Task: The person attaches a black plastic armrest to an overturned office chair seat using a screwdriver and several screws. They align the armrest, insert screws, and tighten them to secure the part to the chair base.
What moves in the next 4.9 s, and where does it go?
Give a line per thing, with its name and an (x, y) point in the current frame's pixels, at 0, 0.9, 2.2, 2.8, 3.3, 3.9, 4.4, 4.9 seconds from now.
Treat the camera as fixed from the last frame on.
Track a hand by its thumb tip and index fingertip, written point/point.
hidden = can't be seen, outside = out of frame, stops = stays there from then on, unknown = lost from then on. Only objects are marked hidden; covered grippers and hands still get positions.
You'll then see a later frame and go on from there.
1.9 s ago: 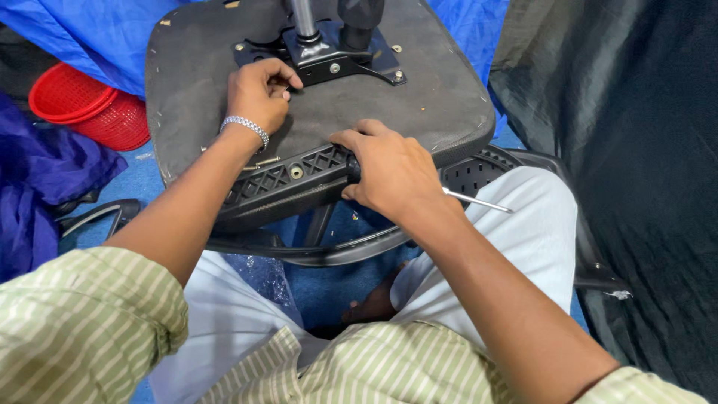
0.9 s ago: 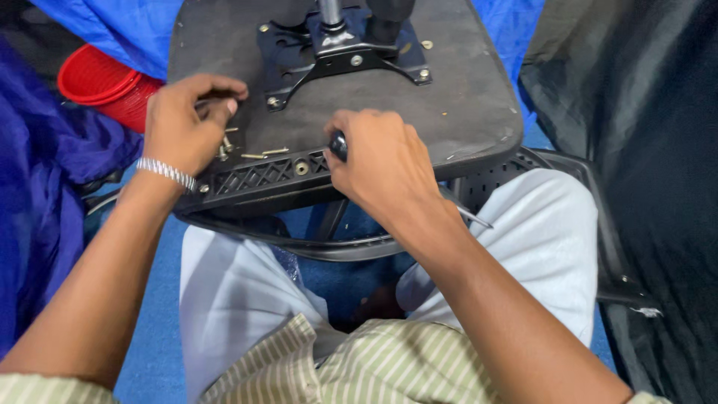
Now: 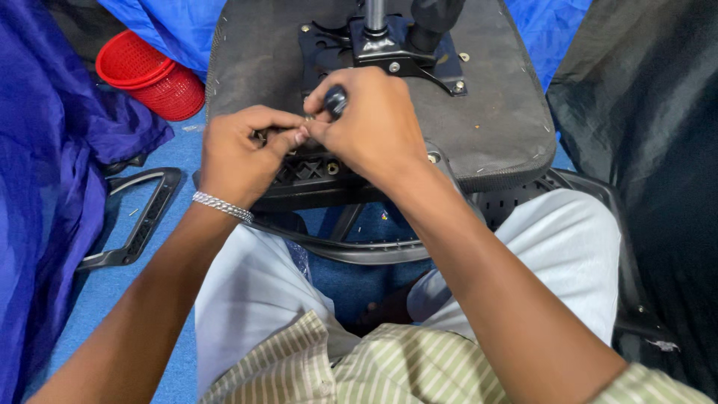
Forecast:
black-handled screwdriver: (376, 132) (408, 164) (384, 183) (382, 99) (316, 101) (295, 101) (299, 103) (304, 103)
brass-coloured screw: (307, 121) (349, 164) hidden (332, 175) (325, 183) hidden hidden (320, 188)
left hand: (301, 136)/(303, 122) (334, 176)/(323, 134) (330, 197)/(320, 158) (328, 175)/(324, 167) (330, 178)/(324, 170) (322, 179)/(319, 169) stops
right hand: (309, 124)/(314, 107) (343, 139)/(350, 130) (332, 167)/(338, 159) outside/(376, 51) outside/(299, 55) (292, 108)/(246, 31) (276, 111)/(255, 10) (271, 104)/(280, 37)

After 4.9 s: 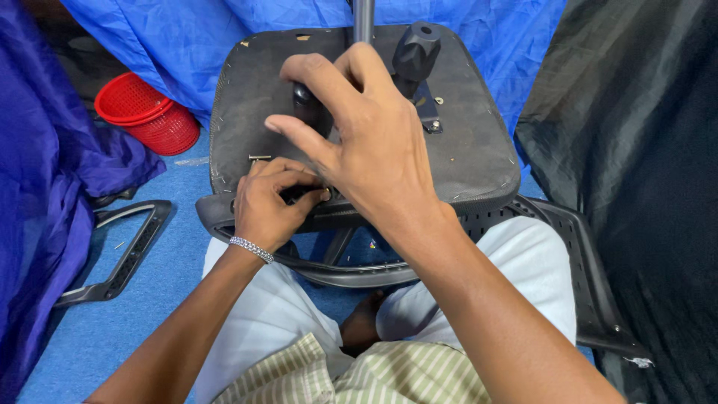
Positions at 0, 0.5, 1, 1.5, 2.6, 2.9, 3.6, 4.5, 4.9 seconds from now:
left hand: (325, 196)/(316, 185) (328, 200)/(317, 186) (327, 206)/(319, 176) (330, 214)/(316, 182) (322, 200)/(315, 186) (334, 216)/(321, 185) (334, 217)/(317, 187) (334, 217)/(319, 185) (327, 214)/(319, 185)
right hand: (285, 127)/(295, 74) (272, 122)/(280, 72) (287, 124)/(285, 55) (301, 121)/(295, 65) (292, 118)/(278, 58) (294, 101)/(294, 26) (299, 117)/(289, 47) (313, 123)/(298, 52) (281, 119)/(299, 65)

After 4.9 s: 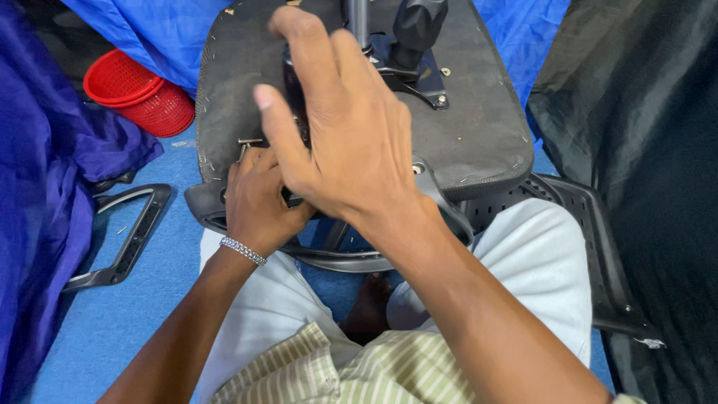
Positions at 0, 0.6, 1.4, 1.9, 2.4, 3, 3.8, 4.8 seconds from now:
black-handled screwdriver: (301, 110) (302, 109) (316, 113) (307, 110) hidden hidden hidden (304, 104)
left hand: (320, 201)/(310, 171) (309, 186)/(306, 172) (316, 188)/(305, 171) (313, 183)/(305, 168) (313, 185)/(303, 170) (309, 187)/(301, 164) (313, 188)/(304, 169) (328, 205)/(309, 171)
right hand: (258, 101)/(274, 38) (310, 104)/(265, 29) (274, 108)/(280, 61) (266, 92)/(263, 45) (298, 90)/(270, 5) (283, 96)/(276, 35) (248, 113)/(247, 59) (302, 106)/(278, 21)

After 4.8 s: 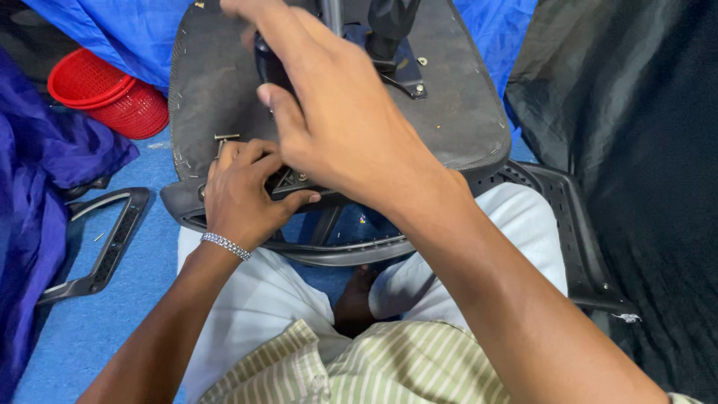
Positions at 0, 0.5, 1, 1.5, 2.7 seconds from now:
black-handled screwdriver: (280, 95) (280, 95) (266, 107) (262, 99) (267, 119)
brass-coloured screw: (302, 176) (301, 171) (300, 165) (304, 168) (297, 157)
left hand: (314, 200)/(293, 166) (314, 198)/(294, 163) (308, 179)/(291, 166) (305, 182)/(296, 171) (317, 196)/(291, 163)
right hand: (278, 98)/(246, 7) (236, 83)/(260, 17) (245, 111)/(170, 57) (169, 62)/(239, 104) (205, 82)/(215, 131)

